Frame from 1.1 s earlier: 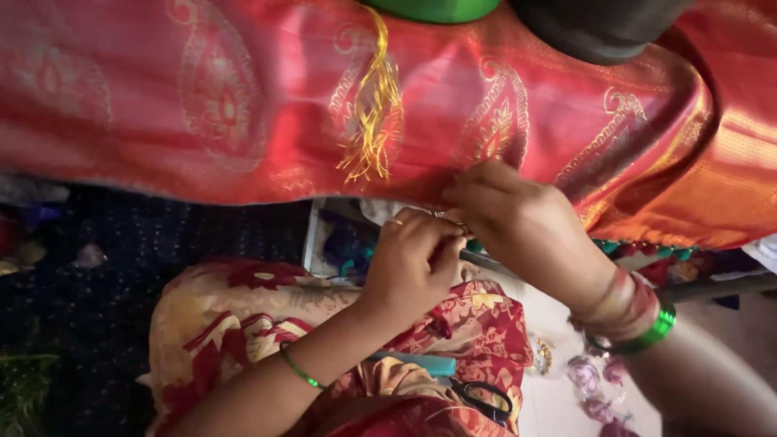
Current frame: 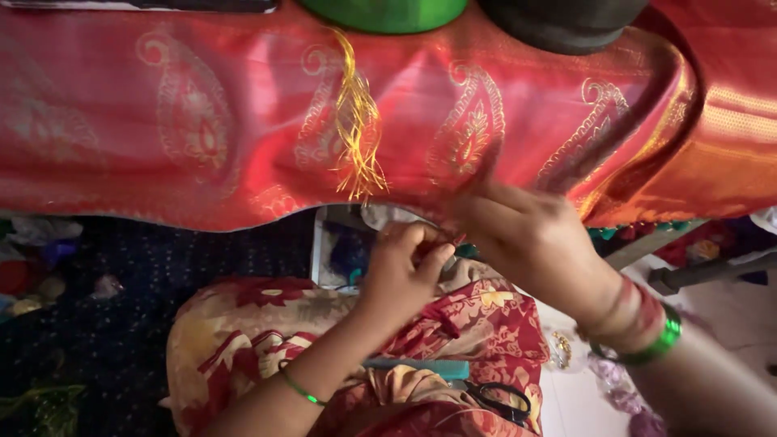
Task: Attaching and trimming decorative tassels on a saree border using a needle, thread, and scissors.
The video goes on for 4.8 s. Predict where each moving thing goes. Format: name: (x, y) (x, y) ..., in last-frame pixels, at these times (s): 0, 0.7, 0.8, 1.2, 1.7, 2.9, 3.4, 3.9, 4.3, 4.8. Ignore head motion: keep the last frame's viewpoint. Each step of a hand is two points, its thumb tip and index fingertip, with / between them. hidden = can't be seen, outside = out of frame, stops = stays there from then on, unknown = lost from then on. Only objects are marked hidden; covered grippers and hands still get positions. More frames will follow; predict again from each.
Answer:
dark red thread tassel: (439, 246) (451, 295) (454, 308) (453, 291) (453, 290) (454, 293) (454, 293) (464, 301) (460, 281) (460, 282)
left hand: (447, 252)/(447, 244) (439, 250)/(440, 241) (445, 250)/(442, 242) (458, 252)/(454, 243) (452, 249)/(441, 246) (450, 257)/(448, 252) (454, 264)/(451, 262) (464, 280)/(466, 268) (437, 248)/(454, 228) (445, 237)/(436, 238)
right hand: (459, 238)/(449, 216) (457, 226)/(436, 216) (455, 226)/(436, 214) (479, 245)/(474, 242) (469, 247)/(461, 244) (470, 256)/(465, 241) (477, 260)/(474, 247) (473, 261)/(476, 258) (479, 260)/(480, 254) (495, 264)/(474, 249)

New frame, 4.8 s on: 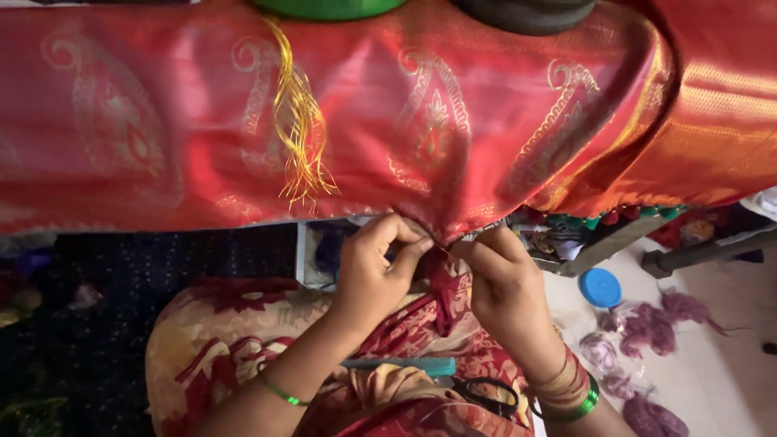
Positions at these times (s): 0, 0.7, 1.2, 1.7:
dark red thread tassel: (442, 286) (436, 298) (436, 305) (444, 299)
left hand: (425, 240)/(415, 242) (431, 261)/(431, 258) (437, 268)/(429, 263) (425, 260)/(425, 258)
right hand: (477, 266)/(454, 251) (450, 256)/(452, 236) (457, 268)/(452, 253) (474, 272)/(481, 270)

